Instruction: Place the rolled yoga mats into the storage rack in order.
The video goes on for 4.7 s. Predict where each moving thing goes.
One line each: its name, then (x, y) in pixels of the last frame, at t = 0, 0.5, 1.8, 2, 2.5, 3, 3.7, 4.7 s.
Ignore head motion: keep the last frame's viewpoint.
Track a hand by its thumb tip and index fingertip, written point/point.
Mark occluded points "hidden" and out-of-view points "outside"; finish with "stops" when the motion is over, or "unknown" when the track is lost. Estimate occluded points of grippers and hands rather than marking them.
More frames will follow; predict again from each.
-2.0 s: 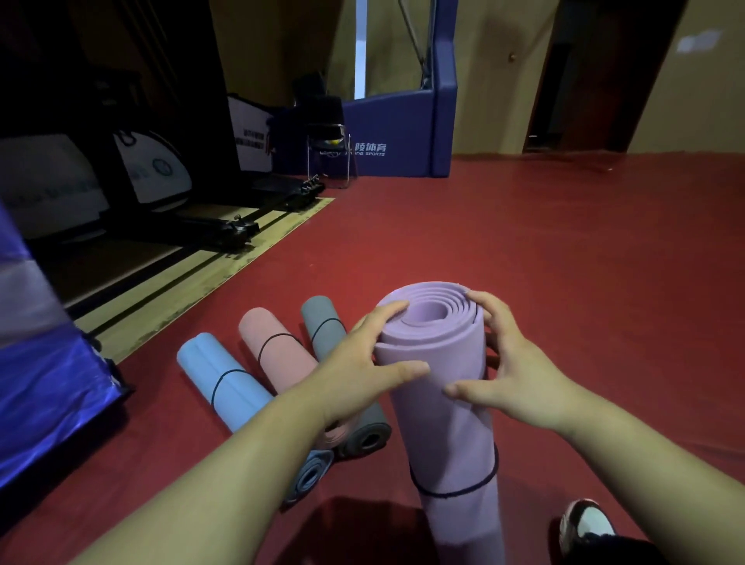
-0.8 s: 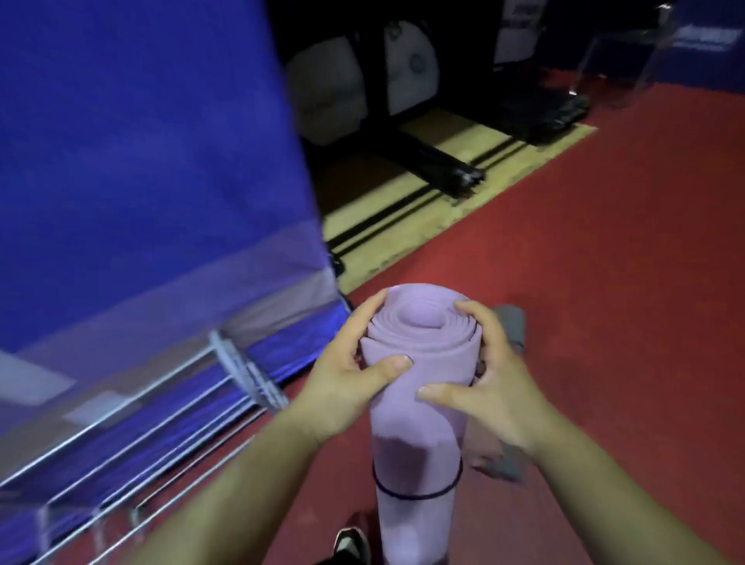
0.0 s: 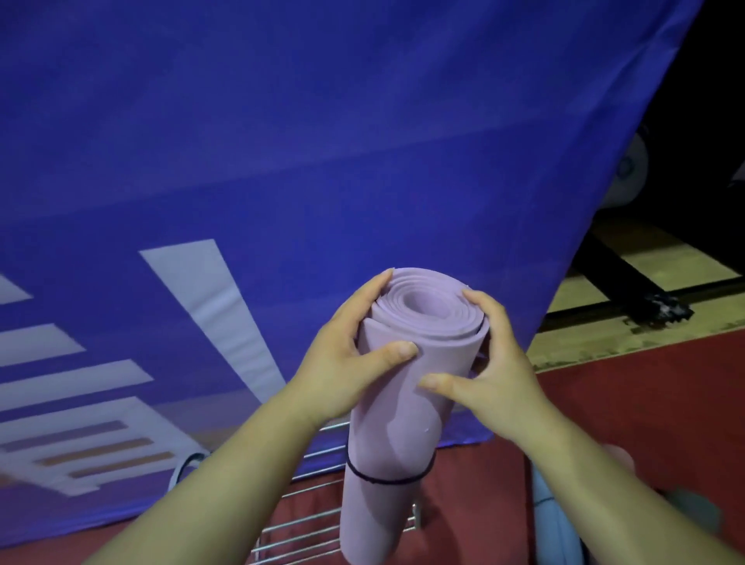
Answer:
purple rolled yoga mat: (402, 402) (381, 362) (363, 358) (368, 378) (372, 421) (383, 436) (378, 419) (379, 435)
left hand: (415, 346)/(392, 274) (390, 332)/(368, 260) (347, 387)/(345, 326) (360, 407)/(354, 351) (370, 444)/(363, 398) (378, 462)/(371, 413) (376, 437)/(367, 404) (365, 464)/(365, 422)
right hand: (419, 389)/(457, 294) (396, 371)/(430, 277) (359, 400)/(399, 323) (359, 411)/(403, 350) (369, 452)/(386, 398) (384, 468)/(398, 413) (383, 450)/(395, 401) (382, 466)/(394, 410)

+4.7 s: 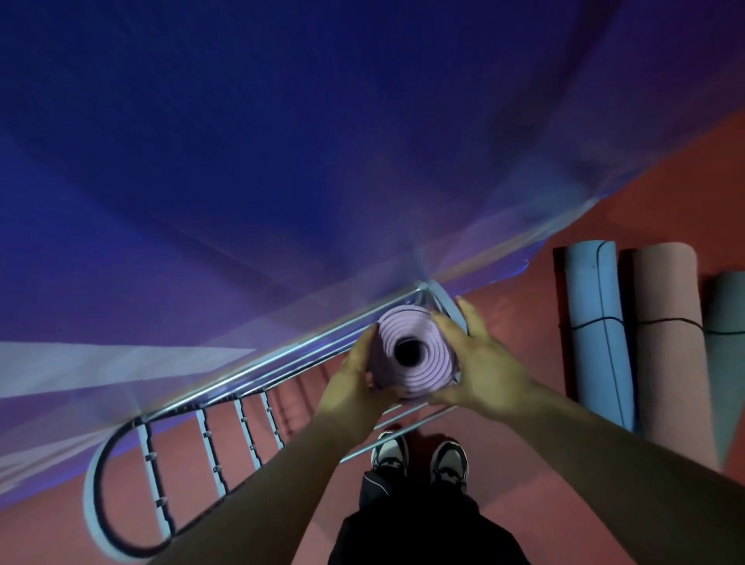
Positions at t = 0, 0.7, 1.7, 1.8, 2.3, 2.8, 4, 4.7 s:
purple rolled yoga mat: (412, 352) (402, 351) (323, 332) stops
pink rolled yoga mat: (674, 355) (674, 355) (674, 355) (674, 355) (677, 353) outside hidden hidden
left hand: (399, 401)/(381, 335) (402, 385)/(375, 321) outside/(738, 346) outside (688, 417)/(662, 385) outside unknown
right hand: (431, 404)/(430, 307) (447, 389)/(456, 302) outside outside (710, 440)/(709, 431) outside unknown

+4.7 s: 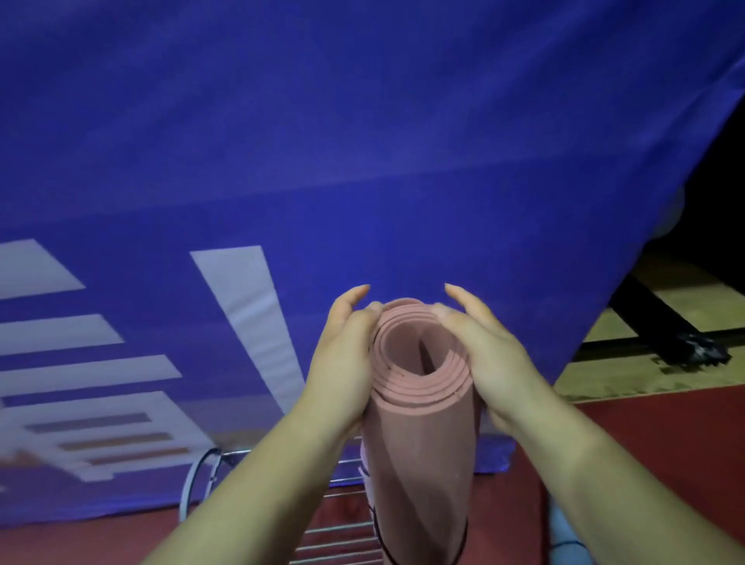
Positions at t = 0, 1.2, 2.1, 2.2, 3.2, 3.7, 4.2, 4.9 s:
purple rolled yoga mat: (365, 475) (365, 475) (365, 475) (365, 475) (391, 458) (383, 464) (382, 453) (382, 462)
pink rolled yoga mat: (420, 425) (305, 395) (335, 455) (338, 460) (338, 494) (333, 487) (344, 482) (344, 488)
left hand: (385, 304)/(383, 282) (266, 333)/(271, 315) (309, 414)/(313, 402) (314, 420)/(317, 410) (352, 522)/(346, 463) (346, 516)/(342, 458) (352, 466)/(346, 436) (350, 475)/(345, 446)
right hand: (432, 310)/(441, 283) (301, 342)/(323, 314) (337, 423)/(347, 405) (340, 431)/(350, 417) (384, 493)/(386, 444) (372, 496)/(380, 443) (365, 485)/(379, 429) (363, 489)/(378, 443)

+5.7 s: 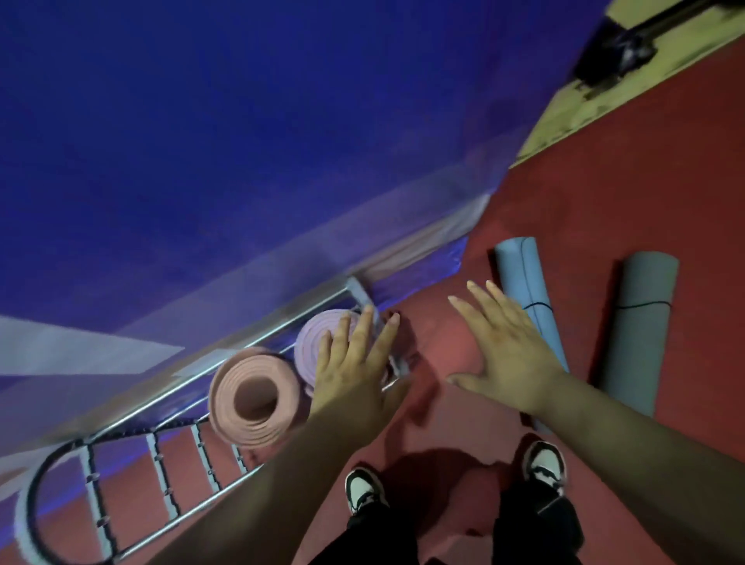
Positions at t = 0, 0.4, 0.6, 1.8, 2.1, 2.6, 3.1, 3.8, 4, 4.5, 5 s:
grey rolled yoga mat: (639, 332) (639, 332) (639, 332) (636, 344) (645, 333) (628, 338) (623, 336) (578, 343) (587, 346) (610, 344) (640, 340)
blue rolled yoga mat: (533, 309) (533, 309) (533, 309) (526, 314) (535, 315) (533, 312) (540, 312) (494, 300) stops
left hand: (409, 378)/(392, 319) (606, 381)/(577, 333) (632, 390)/(602, 350) (581, 416)/(563, 373) (592, 396)/(566, 354) (587, 351)/(571, 326) (600, 367)/(564, 330) (520, 384)/(508, 367) (515, 398)/(509, 381) (591, 370)/(584, 358) (728, 323)/(698, 286)
right hand: (448, 384)/(452, 298) (637, 390)/(655, 329) (661, 406)/(684, 363) (607, 419)/(652, 397) (628, 384)/(666, 372) (641, 345)/(653, 341) (623, 356)/(641, 351) (545, 396)/(567, 394) (537, 398)/(562, 408) (609, 374)/(621, 375) outside

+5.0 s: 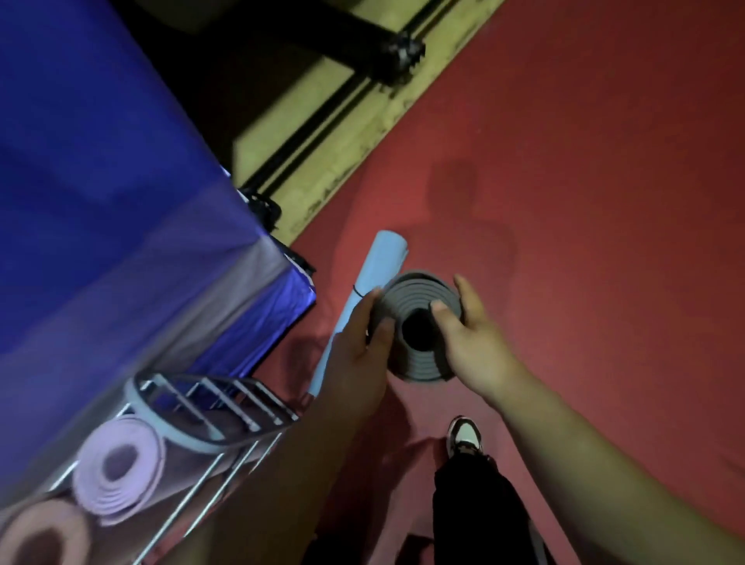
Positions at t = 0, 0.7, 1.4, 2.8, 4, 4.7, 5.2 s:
grey rolled yoga mat: (418, 327) outside hidden outside outside outside outside

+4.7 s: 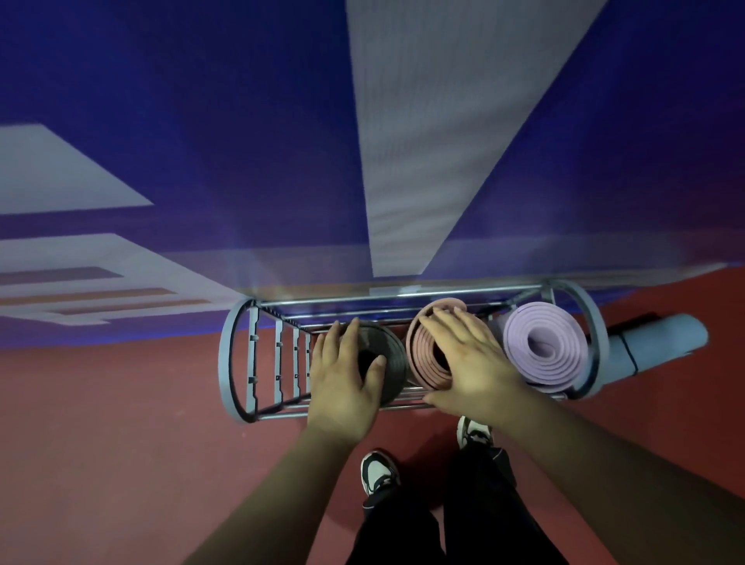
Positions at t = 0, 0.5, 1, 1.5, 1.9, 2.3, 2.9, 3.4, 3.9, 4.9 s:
grey rolled yoga mat: (375, 363) (359, 370) stops
blue rolled yoga mat: (640, 350) (640, 350) (640, 350) (640, 350) (618, 364) (722, 394) outside outside outside hidden
left hand: (377, 354)/(353, 318) (556, 372)/(520, 314) outside (589, 370)/(562, 355) (572, 370)/(555, 358) (744, 397)/(694, 373) outside unknown
right hand: (422, 395)/(423, 309) (593, 400)/(609, 325) outside (610, 408)/(633, 400) (589, 393)/(585, 403) outside outside unknown

